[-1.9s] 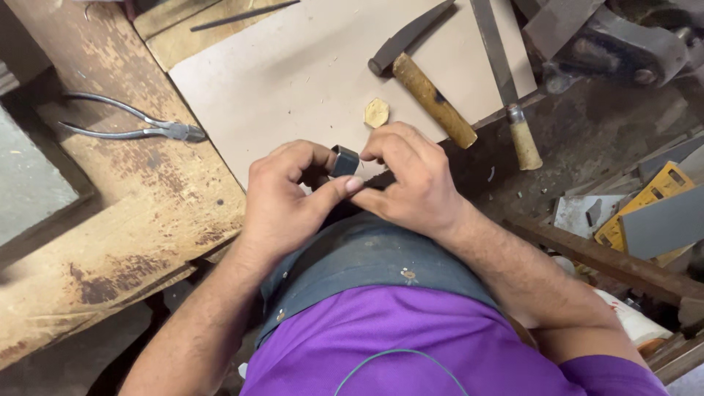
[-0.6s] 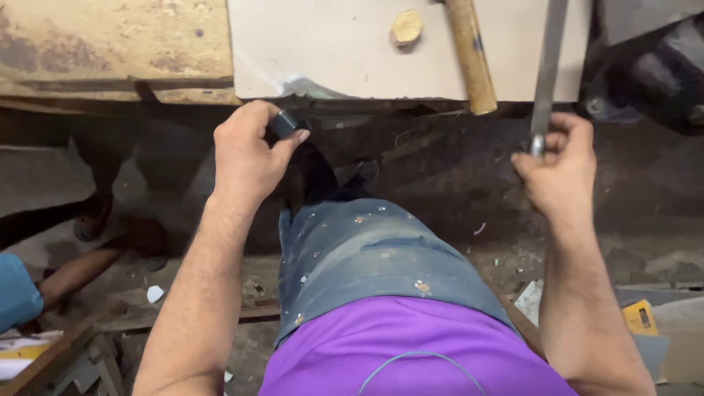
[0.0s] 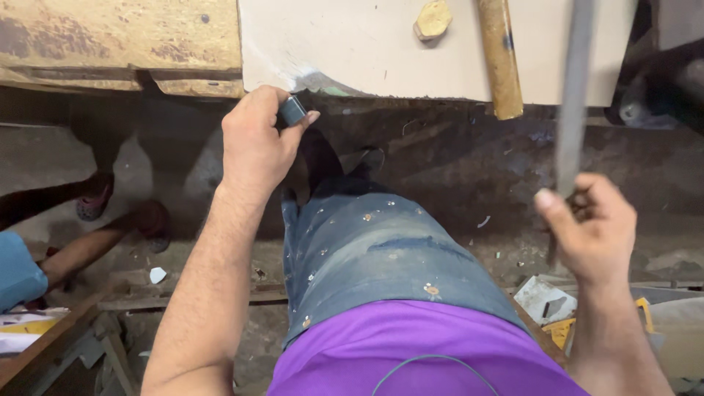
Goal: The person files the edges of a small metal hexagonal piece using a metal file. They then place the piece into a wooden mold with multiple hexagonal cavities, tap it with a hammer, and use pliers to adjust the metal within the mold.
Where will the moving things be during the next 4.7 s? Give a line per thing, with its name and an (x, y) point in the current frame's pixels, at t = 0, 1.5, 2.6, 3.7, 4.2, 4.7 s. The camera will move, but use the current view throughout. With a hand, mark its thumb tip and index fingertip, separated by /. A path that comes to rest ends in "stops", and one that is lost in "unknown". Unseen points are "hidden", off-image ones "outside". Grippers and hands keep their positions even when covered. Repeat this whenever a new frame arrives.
flat metal file with wooden handle: (572, 126) (343, 126) (305, 92) (341, 122) (340, 128) (302, 84)
right hand: (539, 193)/(550, 187) (382, 180)/(369, 137) (353, 155)/(336, 110) (370, 169)/(357, 127) (366, 173)/(352, 130) (352, 151)/(338, 107)

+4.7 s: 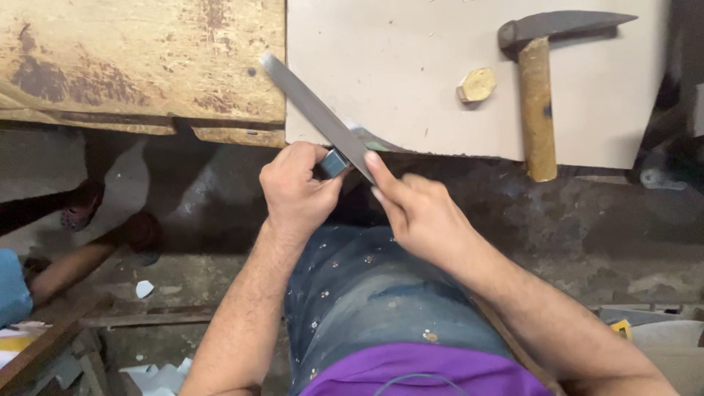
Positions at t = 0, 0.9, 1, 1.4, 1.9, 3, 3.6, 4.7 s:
dark metal hexagonal ring: (333, 164) (329, 163) (330, 165) (330, 166) (334, 165) (348, 192) (394, 83) (431, 52)
flat metal file with wooden handle: (343, 137) (357, 142) (383, 195) (385, 198) (364, 167) (452, 89) (649, 111) (640, 118)
wooden hexagonal plug: (476, 86) (476, 86) (476, 86) (476, 86) (476, 86) (476, 86) (476, 86) (446, 76)
left hand: (347, 160)/(325, 159) (346, 159)/(320, 160) (341, 161)/(324, 161) (337, 161)/(321, 162) (348, 164)/(326, 165) (372, 187)/(345, 189) (400, 99)/(393, 67) (418, 75)/(449, 18)
right hand: (387, 204)/(378, 162) (386, 201)/(378, 160) (399, 228)/(387, 188) (404, 233)/(392, 191) (396, 217)/(384, 176) (461, 177)/(470, 121) (616, 161)/(661, 125) (433, 92)/(490, 18)

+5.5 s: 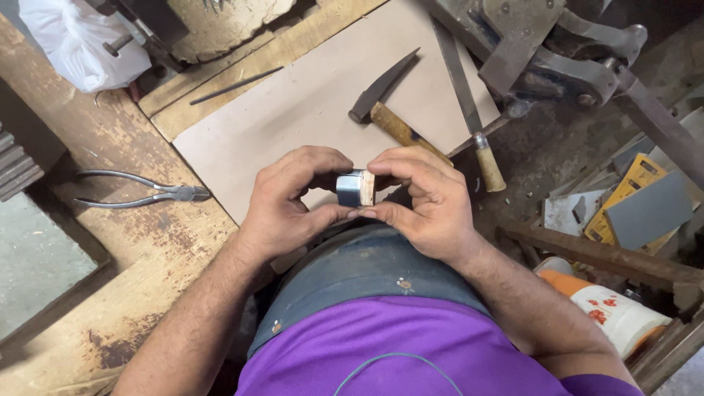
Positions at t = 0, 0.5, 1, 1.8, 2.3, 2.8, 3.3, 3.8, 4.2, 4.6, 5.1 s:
dark metal hexagonal ring: (350, 189) (364, 189) (383, 191) (395, 226) (392, 205) (267, 288) (47, 387) outside outside outside outside
wooden hexagonal plug: (367, 188) (377, 199) (393, 201) (404, 232) (405, 207) (285, 280) (73, 377) outside outside outside outside
left hand: (356, 211)/(346, 166) (358, 207)/(365, 162) (372, 203)/(383, 167) (386, 221)/(406, 185) (383, 208)/(386, 176) (272, 290)/(269, 281) (73, 373)/(74, 374) outside outside outside outside
right hand: (366, 212)/(370, 166) (381, 212)/(390, 176) (379, 231)/(405, 173) (399, 228)/(405, 200) (394, 224)/(397, 185) (285, 310)/(252, 294) outside outside outside outside outside

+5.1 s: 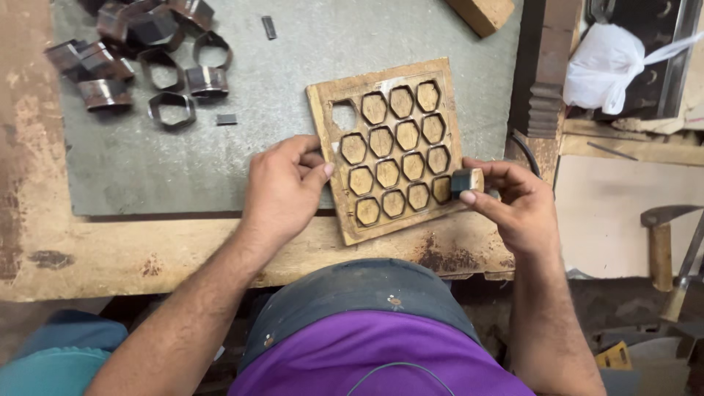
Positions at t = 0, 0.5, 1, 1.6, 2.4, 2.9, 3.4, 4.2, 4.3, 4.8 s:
dark metal hexagonal ring: (461, 181) (360, 204) (371, 209) (341, 174) (351, 113) stops
wooden hexagonal plug: (476, 181) (381, 209) (391, 216) (418, 168) stops
long wooden block with red stain: (482, 13) (482, 13) (482, 13) (482, 13) (482, 13) (483, 19) (484, 25) (445, 134) (439, 142) (469, 122)
left hand: (328, 169)/(324, 148) (375, 217)/(381, 170) (374, 226)/(380, 194) (366, 199)/(369, 154) (352, 132)/(372, 77) (342, 127)/(358, 57) (343, 127)/(351, 60) (340, 123)/(348, 59) (341, 122)/(349, 58) (357, 137)/(368, 77)
right hand: (467, 196)/(472, 166) (373, 234)/(380, 187) (383, 234)/(399, 191) (408, 191)/(427, 146) (448, 87)/(466, 59) unknown

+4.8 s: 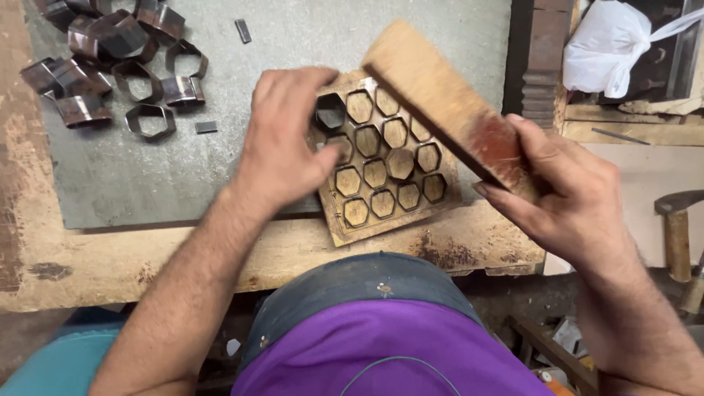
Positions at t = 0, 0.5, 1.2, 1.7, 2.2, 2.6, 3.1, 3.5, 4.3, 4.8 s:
wooden hexagonal plug: (400, 163) (363, 193) (317, 198) (316, 196) (314, 200) (312, 201) (308, 200) (322, 122) (325, 112) (317, 114)
long wooden block with red stain: (462, 113) (466, 135) (432, 118) (483, 131) (416, 54) (438, 92) (435, 119) (498, 131) (488, 126) (469, 100)
left hand: (336, 138)/(340, 76) (361, 199)/(362, 174) (329, 214)/(319, 177) (323, 213)/(316, 177) (325, 218)/(315, 180) (327, 217)/(315, 177) (326, 216)/(312, 177) (346, 142)/(327, 99) (347, 134)/(330, 84) (309, 143)/(289, 142)
right hand: (483, 188)/(507, 116) (473, 229)/(498, 169) (447, 245)/(495, 169) (377, 157)/(421, 93) (332, 126)/(339, 52) (355, 126)/(391, 52) (357, 140)/(386, 62) (433, 151)/(486, 90) (434, 150)/(497, 79) (366, 123)/(392, 37)

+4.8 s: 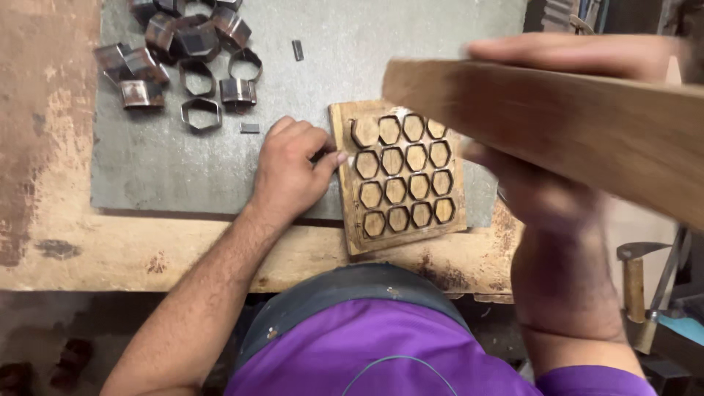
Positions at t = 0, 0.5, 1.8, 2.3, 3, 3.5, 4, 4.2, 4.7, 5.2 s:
wooden hexagonal plug: (366, 131) (366, 131) (366, 131) (381, 124) (393, 115) (389, 104) (405, 107) stops
wooden mold with hexagonal cavities: (399, 174) (399, 174) (399, 174) (402, 173) (402, 170) (393, 161) (378, 161) stops
long wooden block with red stain: (550, 121) (558, 116) (532, 53) (500, 138) (496, 117) stops
hammer with wooden handle: (634, 283) (634, 283) (634, 283) (634, 283) (639, 274) (665, 283) (509, 185) (478, 158) (503, 167) (482, 152)
left hand: (345, 152)/(328, 149) (343, 151)/(325, 153) (341, 154)/(325, 151) (349, 132)/(357, 102) (381, 153)/(359, 100) (376, 143)/(362, 82) (387, 140)/(384, 92) (385, 135)/(385, 99) stops
right hand: (437, 134)/(481, 70) (433, 128)/(451, 83) (427, 129)/(445, 77) (487, 152)/(515, 145) (625, 265)/(647, 271) (643, 290)/(638, 293) (491, 226)/(535, 185) (470, 197)/(505, 155) (479, 194)/(494, 170) (466, 186)/(485, 152)

